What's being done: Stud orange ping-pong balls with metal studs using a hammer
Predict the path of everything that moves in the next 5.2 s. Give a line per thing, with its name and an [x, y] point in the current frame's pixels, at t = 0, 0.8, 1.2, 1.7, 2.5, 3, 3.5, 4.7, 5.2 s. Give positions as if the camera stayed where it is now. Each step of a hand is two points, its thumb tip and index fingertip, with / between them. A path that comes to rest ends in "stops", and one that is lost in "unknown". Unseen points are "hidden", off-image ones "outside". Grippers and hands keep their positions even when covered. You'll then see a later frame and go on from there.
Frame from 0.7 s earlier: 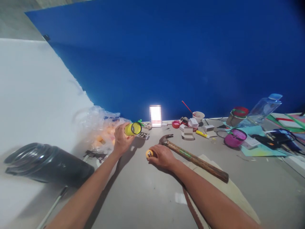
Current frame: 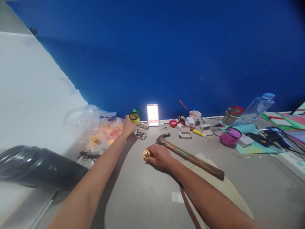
studded orange ping-pong ball: [147, 154] [147, 154] [147, 153] [150, 143] [145, 145] [141, 145] [134, 140] [135, 140] [145, 145]
left hand: [137, 123]/[132, 116] [140, 140]/[143, 137] [140, 140]/[141, 135] [148, 142]/[151, 140] [145, 143]/[147, 140] [140, 143]/[142, 139] [138, 144]/[137, 137] [140, 142]/[139, 135] [148, 151]/[149, 142]
right hand: [145, 160]/[148, 155] [146, 160]/[148, 155] [146, 159]/[148, 155] [148, 146]/[150, 142] [157, 140]/[157, 140] [160, 141]/[158, 141] [151, 134]/[150, 135] [142, 134]/[141, 134] [148, 146]/[151, 144]

